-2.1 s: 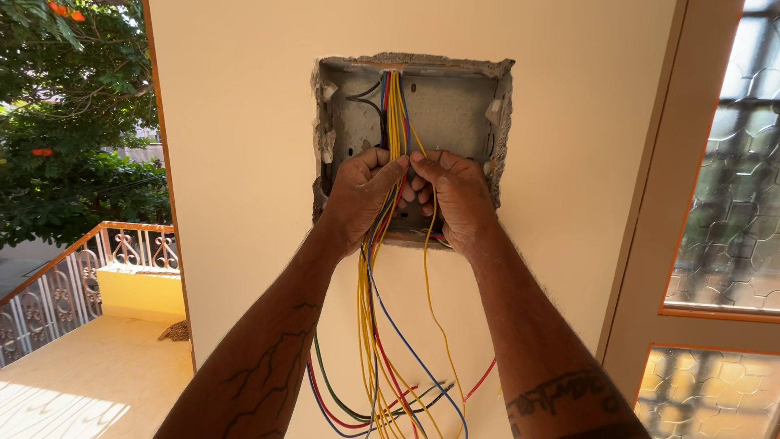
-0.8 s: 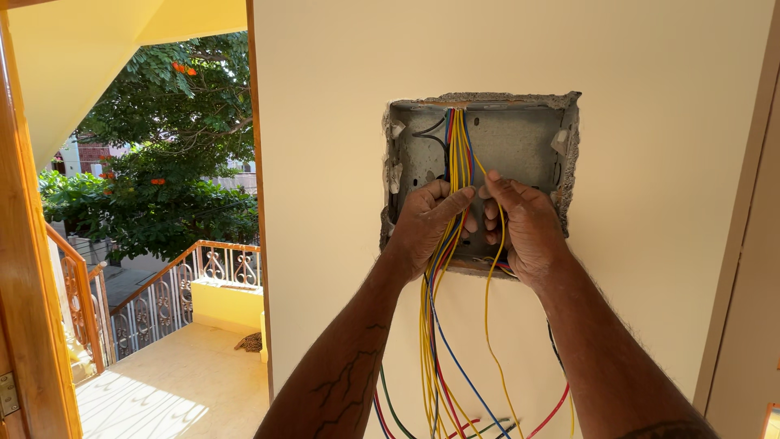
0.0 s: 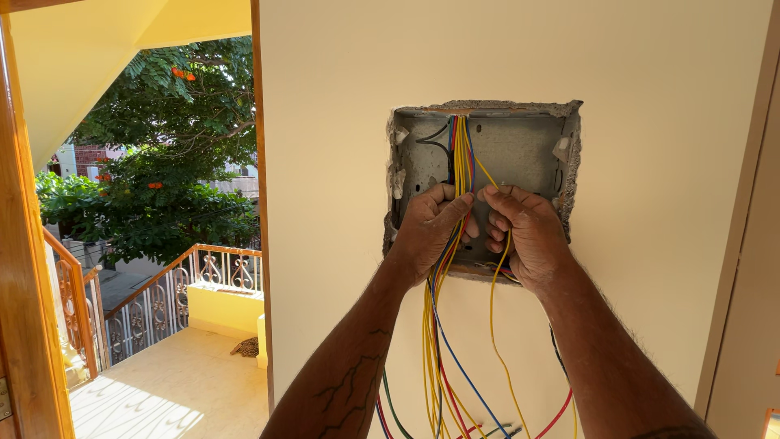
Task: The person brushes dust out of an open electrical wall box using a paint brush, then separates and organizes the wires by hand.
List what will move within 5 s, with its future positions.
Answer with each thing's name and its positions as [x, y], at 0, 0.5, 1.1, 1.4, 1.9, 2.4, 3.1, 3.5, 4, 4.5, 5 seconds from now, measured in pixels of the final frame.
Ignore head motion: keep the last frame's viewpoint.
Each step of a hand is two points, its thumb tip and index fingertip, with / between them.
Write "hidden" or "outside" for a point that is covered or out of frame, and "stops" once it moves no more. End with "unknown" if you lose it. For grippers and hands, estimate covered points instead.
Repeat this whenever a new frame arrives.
left hand: [469, 196]/[472, 206] [465, 196]/[473, 209] [462, 193]/[471, 207] [463, 194]/[471, 207] [468, 198]/[474, 204] [471, 201]/[475, 208] [473, 203]/[473, 212] [473, 203]/[475, 203] [475, 207]/[473, 209] [479, 214]/[473, 209] [480, 217]/[474, 212]
right hand: [494, 188]/[488, 203] [489, 197]/[481, 200] [488, 198]/[478, 190] [487, 198]/[478, 197] [486, 196]/[481, 194] [487, 194]/[483, 200] [510, 191]/[492, 198] [486, 192]/[486, 205] [488, 187]/[486, 199] [498, 183]/[495, 206] [495, 193]/[482, 195]

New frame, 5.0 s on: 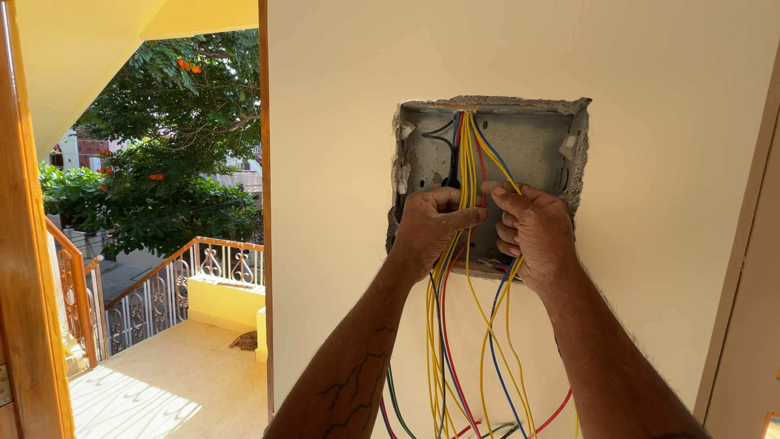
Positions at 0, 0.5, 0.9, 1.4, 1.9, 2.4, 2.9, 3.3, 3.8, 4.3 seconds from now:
left hand: [484, 214]/[478, 210] [472, 200]/[477, 205] [473, 201]/[477, 212] [473, 200]/[477, 207] [470, 198]/[473, 205] [471, 197]/[474, 206] [473, 198]/[475, 207] stops
right hand: [499, 190]/[486, 193] [493, 196]/[480, 198] [482, 196]/[476, 202] [509, 180]/[505, 203] [491, 191]/[487, 202] [490, 191]/[488, 203] [487, 190]/[483, 207] [485, 195]/[480, 202] [486, 194]/[482, 205] [502, 186]/[501, 205]

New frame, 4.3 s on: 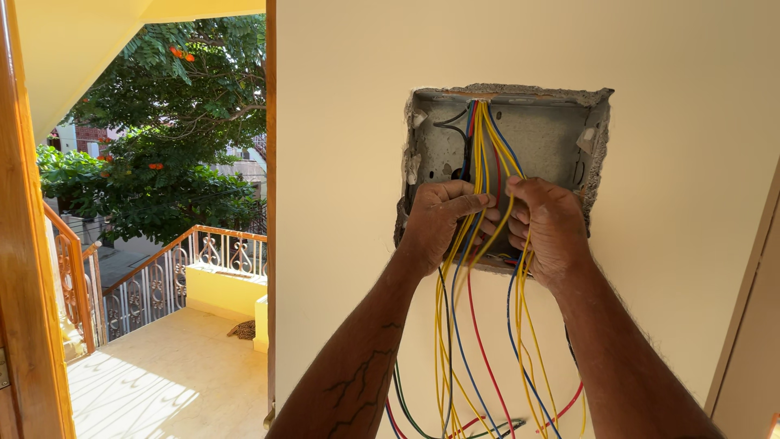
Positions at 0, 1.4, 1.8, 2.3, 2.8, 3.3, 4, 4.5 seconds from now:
bundle of mostly yellow wires: [448, 268] [520, 272] [518, 272] [520, 272] [517, 273] [516, 273] [516, 272] [509, 269]
left hand: [484, 196]/[490, 206] [497, 208]/[490, 208] [489, 194]/[484, 201] [492, 201]/[495, 206] [494, 200]/[493, 204] [488, 196]/[493, 205] stops
right hand: [514, 179]/[512, 199] [505, 182]/[508, 201] [516, 171]/[520, 206] [499, 188]/[494, 200] [519, 174]/[513, 201] [499, 186]/[496, 202] [499, 185]/[499, 204] [517, 172]/[514, 206]

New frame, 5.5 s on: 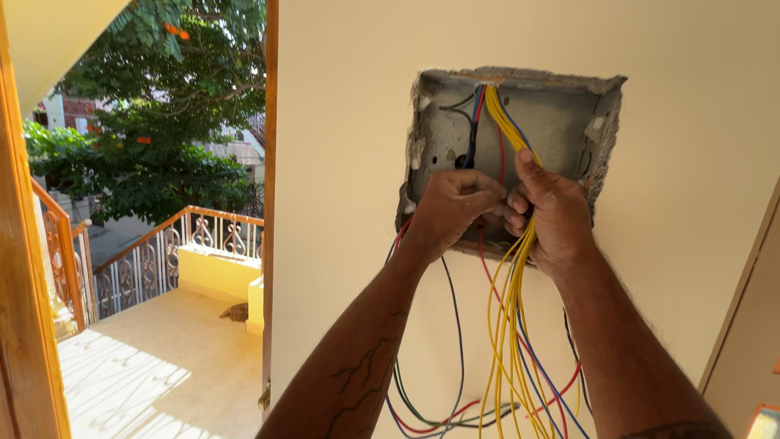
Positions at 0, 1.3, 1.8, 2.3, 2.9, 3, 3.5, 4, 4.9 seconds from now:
bundle of mostly yellow wires: [517, 262] [488, 259] [481, 260] [521, 256] [512, 264] [512, 263] [523, 261] stops
bundle of red, blue, black and green wires: [397, 241] [394, 244] [393, 246] [393, 248] [389, 257] [472, 181] [419, 256] [416, 255] [468, 206]
left hand: [497, 195]/[504, 195] [503, 184]/[496, 194] [506, 183]/[491, 208] [488, 190]/[489, 196] [475, 199]/[464, 189] [478, 197]/[468, 189] [465, 201]/[470, 191] [464, 204]/[471, 192] [461, 229]/[463, 203]
right hand: [527, 154]/[532, 197] [529, 161]/[511, 176] [536, 155]/[505, 178] [524, 161]/[515, 177] [472, 194]/[482, 202] [473, 197]/[486, 205] [489, 201]/[495, 206] [492, 201]/[507, 204] [491, 194]/[499, 202]

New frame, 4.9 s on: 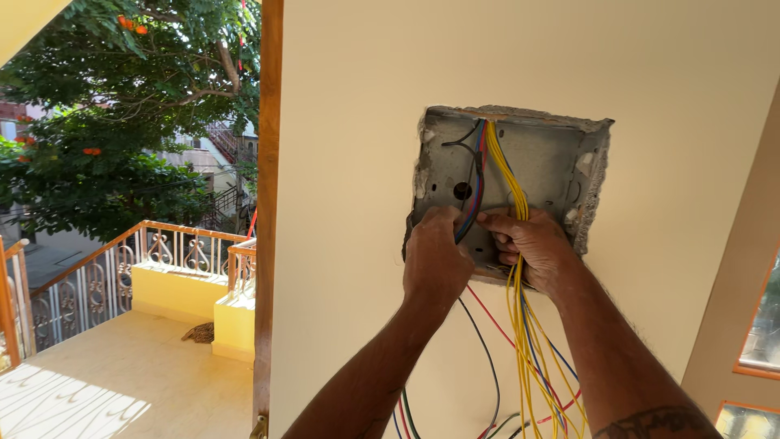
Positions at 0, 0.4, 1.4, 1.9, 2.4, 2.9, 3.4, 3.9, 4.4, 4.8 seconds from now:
bundle of mostly yellow wires: [516, 283] [522, 280] [523, 281] [526, 281] [520, 288] [522, 287] [510, 275] [503, 269] stops
bundle of red, blue, black and green wires: [463, 229] [401, 287] [417, 256] [446, 238] [414, 274] [418, 264] [418, 264] [418, 264] [412, 261] [413, 257]
left hand: [457, 252]/[458, 226] [458, 232]/[457, 195] [488, 245]/[479, 241] [458, 307]/[469, 300] outside [502, 291]/[491, 281] [513, 207]/[508, 204] [506, 197]/[506, 195] [474, 196]/[468, 184] [473, 194]/[475, 194]
right hand: [484, 218]/[490, 224] [531, 177]/[493, 202] [539, 177]/[498, 202] [535, 178]/[497, 203] [535, 178]/[496, 203] [534, 179]/[496, 202] [535, 186]/[504, 192] [528, 193]/[507, 195] stops

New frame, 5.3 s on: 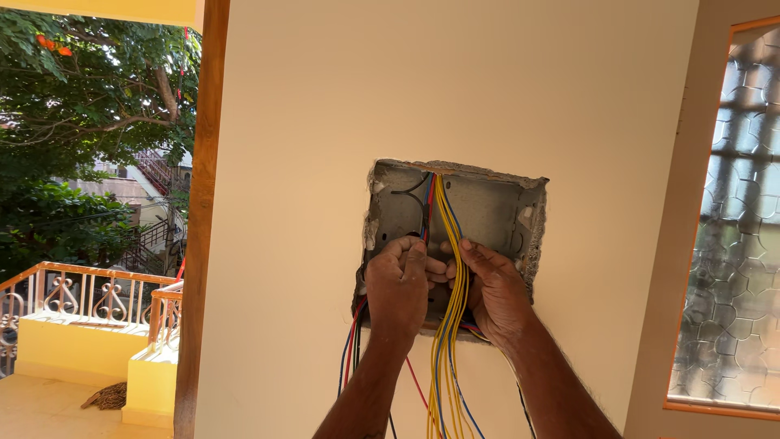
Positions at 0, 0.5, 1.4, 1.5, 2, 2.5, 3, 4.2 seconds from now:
bundle of mostly yellow wires: [452, 320] [453, 318] [427, 322] [426, 323] [417, 319] [411, 319] [401, 321] [404, 320]
left hand: [420, 244]/[431, 247] [440, 245]/[437, 246] [439, 247]/[447, 253] [442, 247]/[449, 256] [436, 247]/[443, 256] [438, 247]/[439, 257] [434, 246]/[434, 259] [424, 255]/[425, 255]
right hand: [469, 244]/[448, 249] [472, 243]/[455, 242] [458, 247]/[449, 251] [456, 248]/[448, 252] [450, 255]/[444, 249] [443, 256]/[437, 251] [447, 248]/[441, 255] [447, 249]/[442, 256]

